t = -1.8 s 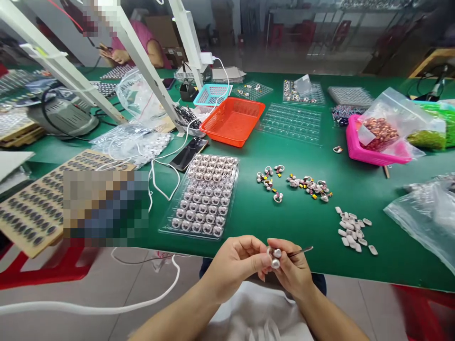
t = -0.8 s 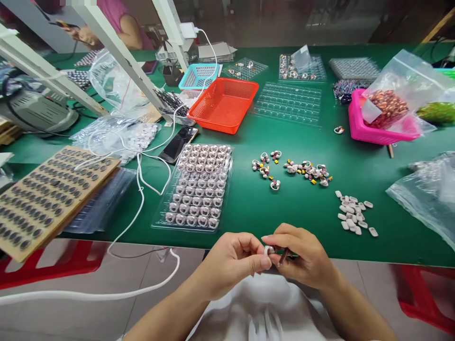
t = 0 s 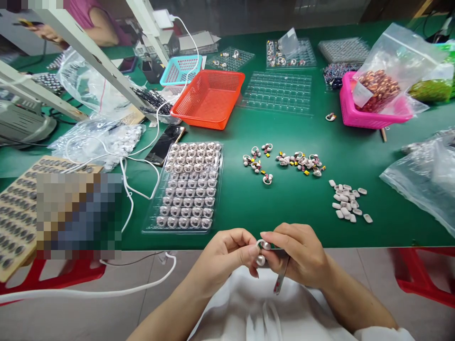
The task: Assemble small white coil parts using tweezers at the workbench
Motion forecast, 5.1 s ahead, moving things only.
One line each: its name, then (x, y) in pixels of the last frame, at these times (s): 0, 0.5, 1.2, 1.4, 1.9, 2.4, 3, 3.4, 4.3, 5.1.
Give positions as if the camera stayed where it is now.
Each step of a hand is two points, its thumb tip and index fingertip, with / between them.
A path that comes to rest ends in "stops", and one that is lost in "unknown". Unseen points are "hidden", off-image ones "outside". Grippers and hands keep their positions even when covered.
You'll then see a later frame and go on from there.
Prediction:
metal tweezers: (282, 272) (280, 267) (279, 261) (279, 258) (280, 258) (287, 262) (289, 275) (291, 280) (282, 260) (275, 255)
small white coil part: (262, 252) (262, 250) (263, 249) (263, 248) (264, 248) (265, 242) (264, 240) (265, 241) stops
left hand: (262, 246)/(259, 255) (262, 243)/(257, 253) (262, 241)/(258, 253) (262, 241)/(260, 252) (266, 240)/(261, 240) (271, 236)/(269, 231) (270, 236)/(268, 234) (271, 238)/(269, 235) (269, 241)/(265, 246) (270, 250)/(271, 250)
right hand: (265, 251)/(262, 239) (265, 249)/(264, 240) (267, 248)/(265, 243) (267, 246)/(265, 244) (267, 246)/(265, 242) (272, 244)/(269, 236) (279, 247)/(270, 245) (278, 250)/(271, 249) (270, 242)/(269, 235) (272, 244)/(263, 233)

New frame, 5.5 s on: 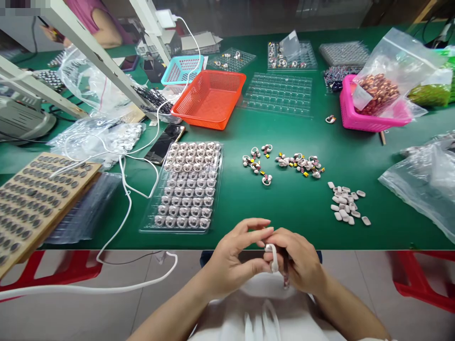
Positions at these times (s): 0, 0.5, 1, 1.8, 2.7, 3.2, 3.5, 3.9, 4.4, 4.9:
metal tweezers: (286, 270) (293, 293) (270, 285) (245, 238) (262, 180) (286, 206) (290, 222) (284, 221) (290, 220) (287, 234)
small white coil part: (272, 257) (267, 262) (257, 258) (181, 195) hidden hidden hidden hidden hidden hidden
small white coil part with yellow tab: (267, 180) (267, 180) (267, 180) (267, 180) (267, 201) (267, 215) (267, 227) (268, 236) (270, 230) (266, 225)
left hand: (270, 265)/(274, 230) (268, 267)/(275, 243) (259, 263)/(264, 237) (196, 189)/(202, 186) (223, 194)/(239, 185) (262, 233)/(263, 213) (268, 237)/(266, 227) (263, 227)/(261, 227) (264, 232)/(260, 220) (260, 239)/(264, 236)
right hand: (271, 255)/(265, 247) (271, 260)/(264, 255) (263, 256)/(255, 252) (251, 232)/(242, 216) (270, 188)/(265, 180) (277, 208)/(274, 218) (279, 223)/(275, 231) (274, 229)/(275, 239) (277, 224)/(274, 233) (276, 228)/(275, 233)

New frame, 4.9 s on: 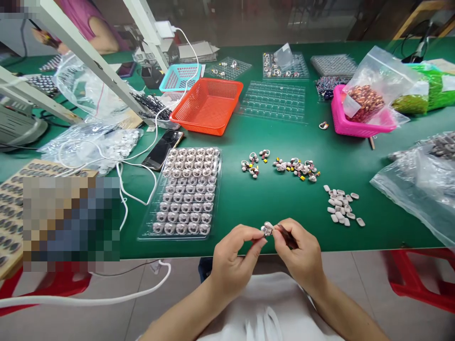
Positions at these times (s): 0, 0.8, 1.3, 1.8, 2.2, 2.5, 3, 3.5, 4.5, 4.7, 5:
metal tweezers: (287, 237) (286, 240) (279, 237) (281, 227) (278, 231) (285, 245) (286, 246) (286, 244) (281, 237) (296, 236) (301, 240)
small white coil part with yellow tab: (267, 229) (267, 238) (265, 235) (268, 237) (269, 242) (266, 241) (266, 234) (266, 230) (270, 237) stops
left hand: (262, 243)/(265, 240) (267, 242)/(266, 236) (263, 236)/(266, 232) (268, 239)/(262, 234) (262, 238)/(266, 237) (260, 236)/(271, 233) (262, 234)/(269, 225) (263, 231)/(267, 225) (268, 242)/(274, 236) stops
right hand: (276, 232)/(276, 236) (276, 240)/(271, 237) (270, 239)/(265, 240) (274, 234)/(269, 237) (272, 239)/(269, 242) (273, 244)/(266, 243) (272, 239)/(268, 235) (272, 236)/(268, 233) (272, 242)/(269, 240) (275, 242)/(272, 238) (274, 242)/(272, 237)

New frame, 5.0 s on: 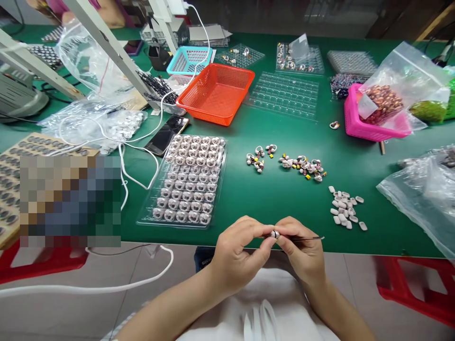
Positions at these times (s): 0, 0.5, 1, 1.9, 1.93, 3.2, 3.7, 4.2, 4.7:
metal tweezers: (304, 239) (299, 243) (295, 252) (288, 243) (288, 244) (292, 249) (302, 246) (289, 229) (287, 226)
small white coil part with yellow tab: (274, 234) (274, 233) (269, 244) (268, 241) (268, 241) (279, 249) (272, 236) (274, 234) (268, 233)
left hand: (272, 238)/(279, 231) (271, 238)/(281, 230) (269, 244)/(271, 238) (266, 248)/(262, 236) (266, 248)/(262, 238) (280, 253)/(281, 242) (281, 234)/(276, 228) (267, 234)/(283, 229) (268, 230)/(276, 222)
right hand: (276, 238)/(275, 233) (274, 238)/(274, 234) (275, 247)/(269, 243) (277, 241)/(266, 236) (277, 241)/(266, 235) (285, 239)/(279, 240) (282, 243)/(285, 233) (280, 232)/(281, 240) (275, 235)/(279, 243)

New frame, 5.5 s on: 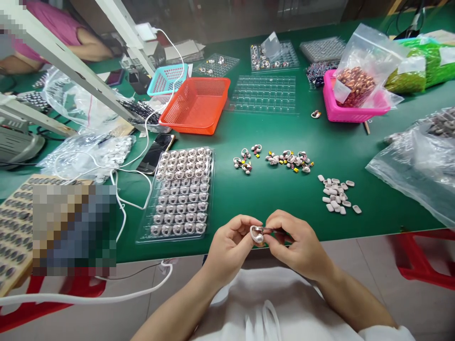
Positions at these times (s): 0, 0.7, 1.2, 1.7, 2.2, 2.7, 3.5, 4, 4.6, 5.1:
metal tweezers: (279, 234) (275, 225) (277, 233) (277, 239) (269, 219) (266, 216) (260, 217) (271, 234) (264, 237) (272, 230)
small white coil part with yellow tab: (257, 234) (259, 231) (258, 234) (255, 237) (260, 226) (259, 224) (255, 223) (255, 226) (254, 227) (253, 230)
left hand: (265, 229)/(261, 228) (266, 229)/(265, 223) (265, 231)/(263, 225) (263, 234)/(262, 228) (260, 232)/(263, 223) (258, 230)/(258, 225) stops
right hand: (266, 237)/(267, 239) (266, 231)/(268, 235) (270, 234)/(264, 236) (267, 240)/(256, 239) (265, 227)/(264, 231) (259, 224)/(262, 228) (256, 225)/(254, 229) (262, 235)/(254, 234) (267, 236)/(254, 238) (260, 235)/(259, 231)

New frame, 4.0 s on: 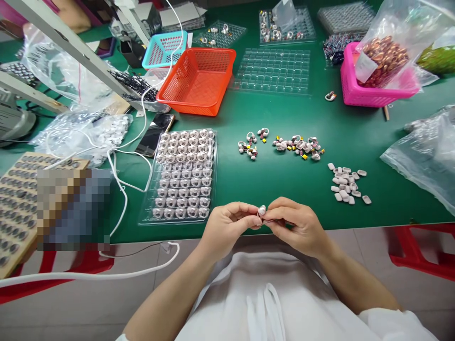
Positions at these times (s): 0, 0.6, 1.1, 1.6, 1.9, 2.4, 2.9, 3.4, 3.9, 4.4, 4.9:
metal tweezers: (279, 222) (271, 224) (280, 217) (276, 218) (276, 215) (320, 215) (308, 217) (300, 216) (296, 213) (297, 211) (317, 212)
small white coil part with yellow tab: (262, 212) (261, 214) (260, 217) (259, 217) (258, 216) (252, 211) (254, 213) (252, 212) (253, 216) (255, 219) (253, 220)
left hand: (263, 218)/(260, 213) (262, 215)/(261, 212) (262, 217)/(263, 211) (262, 215)/(261, 212) (259, 214)/(260, 211) (251, 208)/(252, 205) (253, 211)/(254, 207) (251, 211)/(251, 206) (252, 212)/(253, 206) (255, 215)/(257, 216) (254, 215)/(256, 218)
right hand: (269, 222)/(261, 220) (274, 223)/(261, 225) (266, 221)/(266, 217) (265, 220)/(263, 219) (267, 217)/(265, 215) (307, 217)/(294, 210) (294, 219)/(288, 213) (285, 218)/(280, 210) (291, 217)/(284, 213) (295, 213)/(285, 212) (311, 212)/(299, 213)

